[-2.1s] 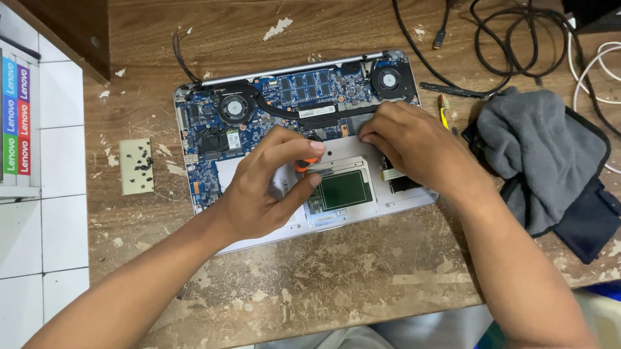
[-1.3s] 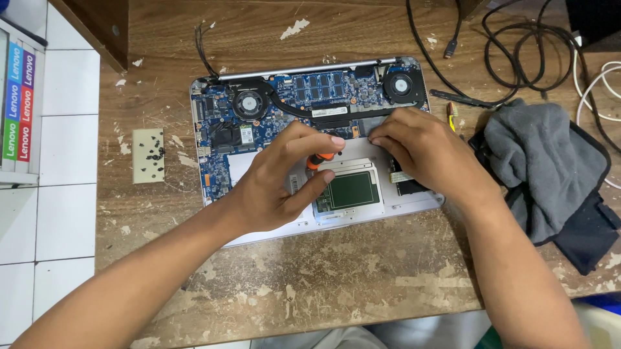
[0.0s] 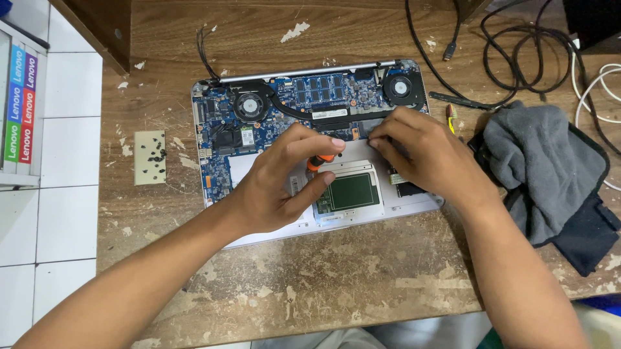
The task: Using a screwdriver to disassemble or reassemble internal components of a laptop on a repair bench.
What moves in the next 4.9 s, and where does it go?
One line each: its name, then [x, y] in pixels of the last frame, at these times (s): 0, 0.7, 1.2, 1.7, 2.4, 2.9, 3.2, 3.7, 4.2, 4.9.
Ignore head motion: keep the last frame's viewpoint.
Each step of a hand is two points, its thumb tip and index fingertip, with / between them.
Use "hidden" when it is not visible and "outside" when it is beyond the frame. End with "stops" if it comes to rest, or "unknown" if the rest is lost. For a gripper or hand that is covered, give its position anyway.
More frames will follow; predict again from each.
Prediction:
orange and black screwdriver: [321, 160] [322, 153] [318, 157] [313, 158] [310, 159] [320, 163] [310, 162] [305, 158] [304, 159] [308, 147]
left hand: [332, 172]/[344, 142] [317, 154]/[340, 132] [317, 166]/[339, 139] [315, 166]/[333, 143] [320, 161]/[325, 147] [314, 163]/[330, 153] [322, 164]/[322, 148] [318, 161]/[318, 143] [323, 171]/[314, 146] [307, 153]/[320, 130]
right hand: [377, 143]/[373, 141] [331, 184]/[326, 186] [310, 213]/[309, 214] [315, 199]/[309, 182] stops

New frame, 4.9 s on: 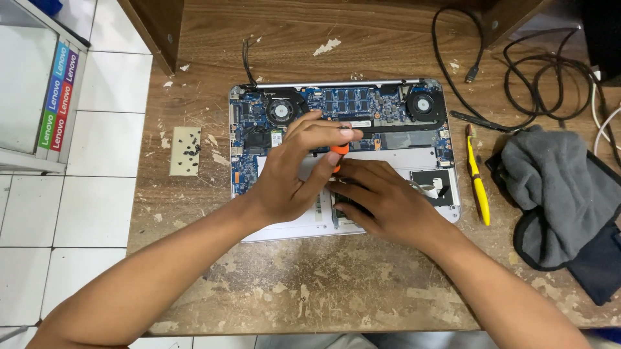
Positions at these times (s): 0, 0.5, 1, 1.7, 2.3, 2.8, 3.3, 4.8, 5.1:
orange and black screwdriver: [340, 150] [340, 156] [340, 154] [339, 153] [347, 158] [349, 165] [344, 168] [340, 162] [345, 173]
left hand: [339, 156]/[353, 136] [347, 163]/[350, 145] [350, 160]/[355, 139] [343, 164]/[355, 137] [344, 163]/[361, 146] [353, 170]/[362, 154] [354, 170]/[357, 158] [350, 174]/[353, 148] [352, 179]/[354, 169]

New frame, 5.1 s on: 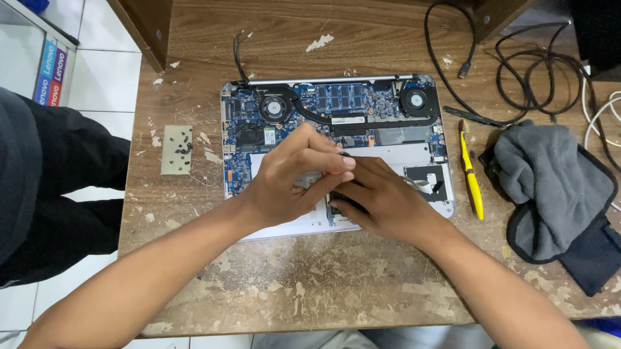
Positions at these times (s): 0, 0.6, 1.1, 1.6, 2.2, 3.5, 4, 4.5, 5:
left hand: [346, 175]/[348, 166] [352, 176]/[361, 157] [349, 172]/[363, 150] [344, 164]/[363, 148] [344, 159]/[359, 145] [346, 173]/[345, 162] [348, 170]/[354, 157] stops

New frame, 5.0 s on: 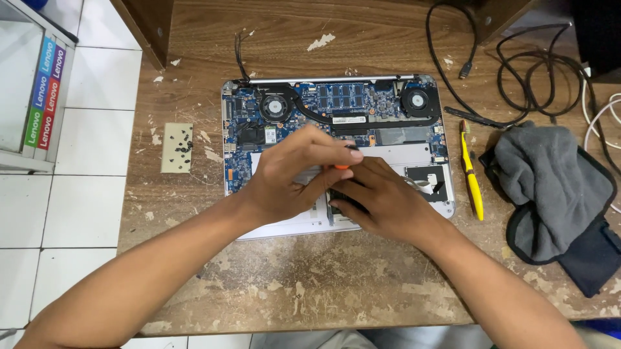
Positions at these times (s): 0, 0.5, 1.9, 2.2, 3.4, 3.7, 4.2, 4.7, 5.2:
orange and black screwdriver: [342, 167] [344, 158] [343, 154] [337, 162] [337, 152] [330, 155] [330, 157] [335, 164] [333, 165]
left hand: [349, 168]/[356, 159] [345, 168]/[363, 144] [337, 162]/[362, 144] [346, 167]/[349, 150] [337, 157]/[347, 138] [347, 170]/[344, 141] [345, 163]/[342, 145] [346, 169]/[349, 153] [343, 170]/[343, 153]
right hand: [332, 201]/[332, 187] [335, 199]/[328, 180] [342, 197]/[329, 174] [338, 204]/[325, 180] [337, 200]/[329, 185] [335, 200]/[329, 187] [335, 201]/[329, 186] [336, 199]/[333, 187] [336, 199]/[334, 188]

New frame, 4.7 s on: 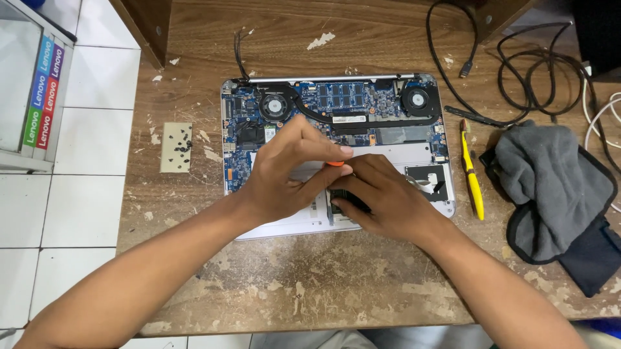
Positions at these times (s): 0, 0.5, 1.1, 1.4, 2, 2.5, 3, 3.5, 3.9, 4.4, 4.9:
orange and black screwdriver: [335, 163] [333, 164] [337, 159] [338, 158] [334, 159] [335, 160] [332, 158] [332, 158] [342, 155] [337, 162] [336, 143]
left hand: [347, 168]/[350, 153] [343, 169]/[344, 153] [346, 165]/[351, 147] [343, 163]/[350, 147] [345, 164]/[347, 146] [345, 166]/[349, 146] [346, 165]/[345, 142] [346, 164]/[347, 147] [344, 161]/[353, 140] [346, 166]/[350, 153] [335, 154]/[350, 126]

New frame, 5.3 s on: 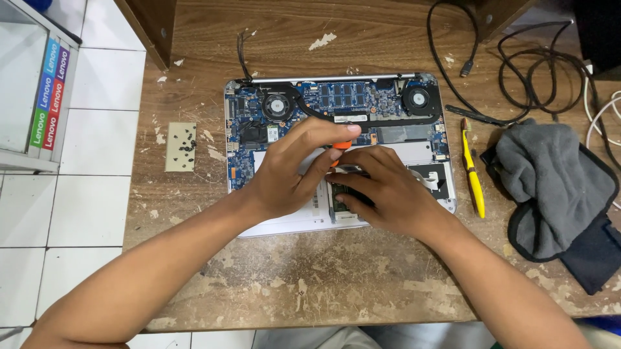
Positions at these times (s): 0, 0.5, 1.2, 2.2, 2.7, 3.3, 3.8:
orange and black screwdriver: [341, 146] [342, 153] [332, 154] [333, 158] [342, 158] stops
left hand: [340, 150]/[358, 132] [343, 155]/[360, 142] [345, 160]/[344, 138] [346, 164]/[344, 148] [347, 164]/[354, 145] [344, 158]/[351, 142] [342, 158]/[359, 139]

